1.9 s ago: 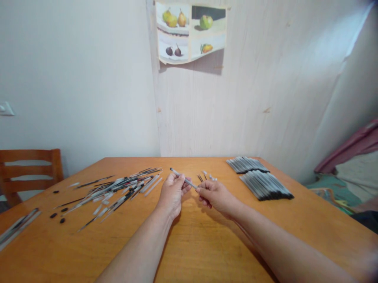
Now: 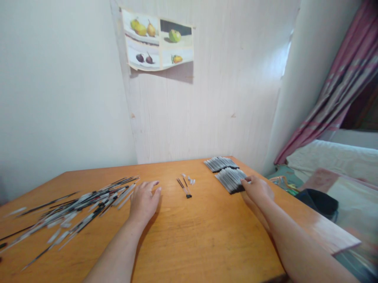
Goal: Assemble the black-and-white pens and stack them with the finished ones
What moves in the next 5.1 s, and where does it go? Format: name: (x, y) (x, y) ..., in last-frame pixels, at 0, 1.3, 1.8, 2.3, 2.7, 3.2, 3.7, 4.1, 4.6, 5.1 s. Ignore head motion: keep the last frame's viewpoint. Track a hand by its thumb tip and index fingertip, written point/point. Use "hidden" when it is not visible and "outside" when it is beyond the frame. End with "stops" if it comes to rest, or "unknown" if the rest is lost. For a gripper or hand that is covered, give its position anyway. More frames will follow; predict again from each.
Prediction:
clear pen barrel: (126, 200) (142, 184) (140, 183) (143, 186) (143, 187) (147, 190) (154, 194) (155, 190) stops
thin black ink refill: (185, 182) (185, 182) (178, 182) (167, 183) (163, 193) (167, 194) (167, 190) hidden hidden hidden
left hand: (158, 188)/(158, 184) (147, 187)/(146, 183) (147, 181)/(147, 179) (151, 188)/(156, 183) (147, 190)/(156, 185) (153, 192)/(161, 189) (160, 195)/(168, 192) (161, 195)/(170, 190) (162, 194)/(166, 197) (162, 194)/(167, 191)
right hand: (243, 180)/(246, 184) (193, 190)/(193, 191) unknown

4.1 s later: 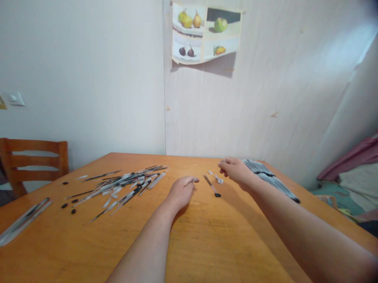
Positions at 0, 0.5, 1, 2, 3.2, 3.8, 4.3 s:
clear pen barrel: (191, 181) (190, 179) (192, 179) (201, 190) (203, 194) stops
small black end plug: (219, 195) (219, 195) (220, 192) (216, 186) (212, 190) stops
left hand: (192, 186)/(200, 184) (193, 186)/(198, 189) (194, 186)/(198, 184) (204, 196)/(209, 194) (203, 199)/(210, 203) stops
right hand: (219, 165)/(220, 170) (226, 190)/(225, 192) (224, 198)/(222, 197) (217, 189)/(217, 186) (215, 193)/(214, 191) (213, 186)/(216, 194) (213, 185)/(217, 199)

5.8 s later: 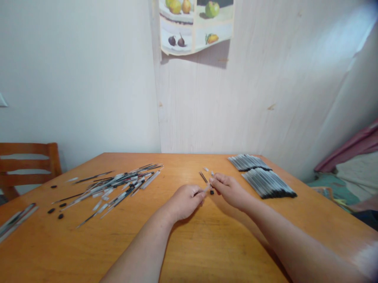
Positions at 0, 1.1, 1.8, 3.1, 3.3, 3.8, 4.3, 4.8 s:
clear pen barrel: (201, 192) (193, 175) (190, 178) (189, 177) (189, 177) (191, 177) (206, 180) (227, 172)
small black end plug: hidden (195, 166) (191, 163) (175, 166) (177, 166) (177, 166) hidden hidden
small translucent pen cap: hidden (216, 178) (225, 184) (203, 189) (203, 188) (204, 188) (209, 177) (214, 166)
left hand: (206, 195)/(204, 205) (194, 180)/(194, 184) (192, 177)/(192, 181) (191, 174)/(188, 177) (193, 174)/(190, 177) (195, 174)/(192, 177) (203, 186)/(207, 185) (202, 187)/(204, 177)
right hand: (210, 180)/(216, 190) (223, 181)/(217, 176) (228, 185)/(225, 186) (204, 191)/(205, 197) (205, 192)/(206, 198) (207, 191)/(208, 197) (214, 176)/(215, 185) (244, 178)/(244, 184)

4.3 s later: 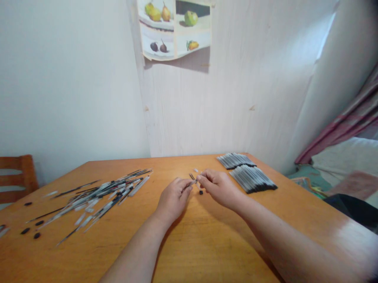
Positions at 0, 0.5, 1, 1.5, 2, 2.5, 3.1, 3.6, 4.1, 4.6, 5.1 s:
clear pen barrel: (194, 182) (214, 172) (267, 172) (267, 180) hidden hidden hidden hidden hidden hidden hidden
clear pen barrel: (139, 186) (139, 186) (139, 186) (139, 186) (139, 186) (142, 185) (146, 183) (151, 186) (152, 182) (149, 179) (157, 179)
thin black ink refill: (193, 176) (193, 176) (193, 176) (193, 176) (193, 176) (193, 176) (193, 176) (193, 177) (193, 177) (191, 166) (179, 170)
small translucent pen cap: (197, 178) (201, 168) hidden hidden hidden hidden hidden hidden hidden hidden hidden
left hand: (191, 188)/(195, 186) (190, 188)/(192, 178) (182, 183)/(181, 177) (175, 181)/(174, 178) (164, 181)/(165, 179) (142, 189)/(141, 186) (143, 191)/(142, 190) (145, 192)/(145, 192) (151, 179)/(151, 179) (141, 169)/(142, 173) (164, 181)/(169, 177)
right hand: (200, 177)/(202, 185) (229, 176)/(229, 182) (274, 174)/(273, 178) (271, 182)/(269, 187) (255, 173)/(251, 176) (221, 174)/(221, 181) (211, 177)/(210, 180) (200, 189)/(200, 187) (202, 193)/(199, 186) (195, 169)/(195, 173) (190, 167)/(189, 162)

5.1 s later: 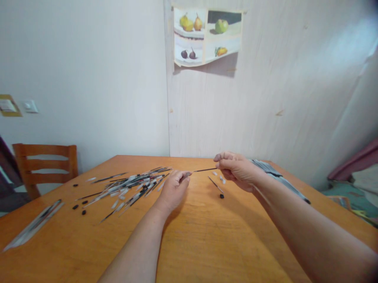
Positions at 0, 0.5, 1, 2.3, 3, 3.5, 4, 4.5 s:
clear pen barrel: (183, 176) (189, 184) (192, 184) (191, 185) (193, 188) (195, 189) (197, 191) (199, 193)
thin black ink refill: (205, 170) (205, 179) hidden hidden hidden hidden hidden hidden
small black end plug: (222, 196) (222, 196) (222, 196) (222, 194) (223, 194) (219, 188) (208, 188) (208, 189)
left hand: (189, 178)/(192, 175) (195, 187)/(200, 186) (198, 188)/(203, 181) (196, 188)/(200, 183) (199, 191)/(203, 186) (200, 193)/(205, 188) (203, 194)/(208, 197) (204, 197)/(207, 202)
right hand: (217, 167)/(216, 162) (215, 173)/(213, 169) (221, 164)/(222, 170) (228, 200)/(226, 200) (230, 200)/(227, 200) (219, 195)/(220, 195) (212, 192)/(210, 189) (213, 194)/(210, 192)

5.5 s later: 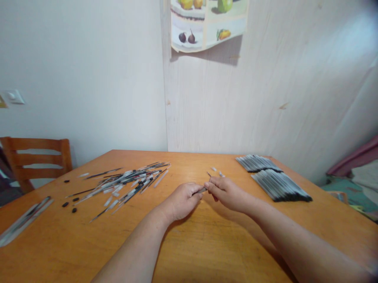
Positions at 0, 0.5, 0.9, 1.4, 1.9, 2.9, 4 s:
clear pen barrel: (199, 191) (199, 191) (200, 192) (201, 189) (205, 187) (191, 172) (184, 174)
small black end plug: hidden hidden hidden hidden hidden (193, 164) (170, 163)
small translucent pen cap: hidden hidden hidden hidden hidden (224, 177) (202, 186)
left hand: (204, 195)/(210, 198) (204, 196)/(210, 199) (205, 197)/(210, 199) (202, 191)/(202, 202) (202, 191)/(202, 203) (194, 179)/(194, 180) (188, 171)/(186, 174)
right hand: (206, 185)/(213, 196) (206, 185)/(213, 194) (206, 184)/(213, 196) (209, 182)/(215, 192) (211, 176)/(216, 186) (225, 178)/(227, 180) (204, 189)/(204, 193)

